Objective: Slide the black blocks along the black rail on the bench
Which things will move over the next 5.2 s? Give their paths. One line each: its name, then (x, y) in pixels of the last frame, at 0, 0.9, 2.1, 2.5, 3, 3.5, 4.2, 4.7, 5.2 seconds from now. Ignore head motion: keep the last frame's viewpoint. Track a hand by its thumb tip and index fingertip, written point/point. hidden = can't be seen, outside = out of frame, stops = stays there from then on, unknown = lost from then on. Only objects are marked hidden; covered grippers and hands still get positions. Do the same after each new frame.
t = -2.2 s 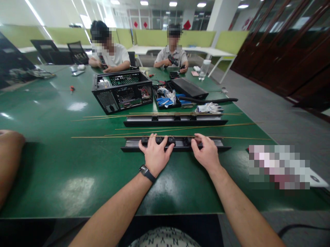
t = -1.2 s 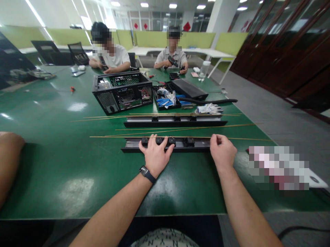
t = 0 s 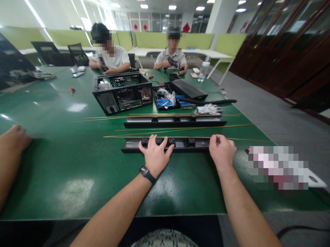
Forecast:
right hand: (214, 136)/(213, 137) (217, 137)/(216, 138) (219, 137)/(219, 138) (216, 136)/(216, 137) (221, 137)/(221, 138) (212, 136)/(213, 138) (200, 138)/(211, 136) stops

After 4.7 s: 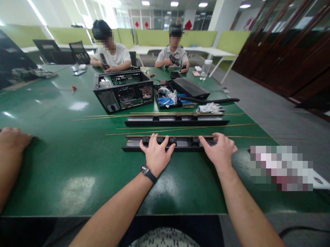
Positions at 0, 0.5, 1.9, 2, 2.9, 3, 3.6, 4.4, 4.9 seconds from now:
black block: (211, 142) (211, 141) (204, 143) (203, 144) (199, 144) (199, 144) (207, 143) hidden hidden
right hand: (201, 137)/(212, 135) (201, 136)/(213, 135) (194, 143)/(200, 135) (193, 143)/(198, 135) (192, 143)/(194, 136) (191, 143)/(194, 135) (202, 138)/(200, 136) (217, 136)/(215, 137) (221, 136)/(219, 137)

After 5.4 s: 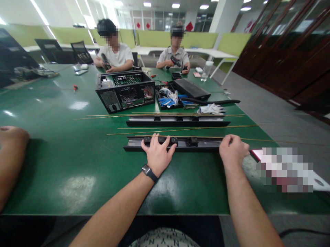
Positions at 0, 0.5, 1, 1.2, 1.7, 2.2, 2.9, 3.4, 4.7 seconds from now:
long thin brass rod: (201, 137) (201, 136) (200, 137) (200, 137) (193, 137) (190, 137) (183, 136) (182, 136) (176, 136)
black block: (193, 141) (193, 141) (193, 141) (192, 141) (189, 141) (189, 142) (188, 141) (188, 141) (185, 141)
right hand: (228, 137)/(226, 137) (227, 137)/(225, 138) (205, 138)/(203, 137) (204, 138)/(203, 134) (204, 139)/(201, 137) (205, 138)/(204, 136) (202, 139)/(201, 136) (206, 138)/(204, 137) (207, 138)/(204, 136)

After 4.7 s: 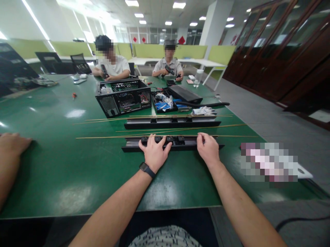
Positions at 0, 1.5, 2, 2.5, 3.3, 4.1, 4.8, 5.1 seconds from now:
long thin brass rod: (172, 136) (163, 136) (163, 136) (163, 136) (163, 136) (167, 137) (170, 136) (172, 136)
black block: (203, 141) (196, 140) (188, 141) (187, 141) hidden hidden hidden hidden
right hand: (199, 135)/(197, 134) (191, 137)/(190, 134) (184, 142)/(182, 138) (183, 143)/(181, 138) (204, 135)/(202, 135) (211, 135)/(209, 135) (213, 135)/(211, 135) (214, 135)/(211, 135)

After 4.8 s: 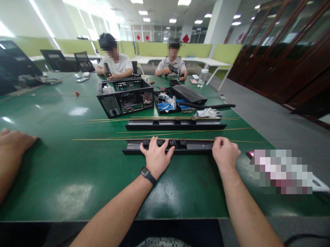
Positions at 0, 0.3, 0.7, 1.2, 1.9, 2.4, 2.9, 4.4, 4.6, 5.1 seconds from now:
long thin brass rod: (172, 139) (174, 139) (170, 139) (165, 139) (158, 140) (153, 140) (155, 138) (158, 140) stops
right hand: (219, 140)/(216, 139) (219, 140)/(216, 139) (212, 140)/(209, 139) (211, 139)/(209, 140) (208, 140)/(206, 139) (206, 140)/(204, 139) (203, 140)/(202, 138) (209, 139)/(209, 139) stops

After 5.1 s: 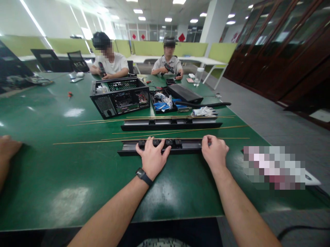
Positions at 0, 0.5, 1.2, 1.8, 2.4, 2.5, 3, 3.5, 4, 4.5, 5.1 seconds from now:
long thin brass rod: (157, 139) (157, 139) (164, 139) (172, 139) (174, 139) (176, 139) (179, 139) (184, 139) (180, 138) (177, 138) (173, 138)
right hand: (206, 138)/(204, 138) (204, 138)/(202, 138) (207, 138)/(207, 138) (209, 137)/(209, 138) (208, 138)/(207, 138) (210, 137)/(210, 138) (207, 137)/(206, 138) (211, 137)/(211, 138) (207, 137)/(206, 138) (200, 138)/(201, 138) (196, 140)/(197, 137)

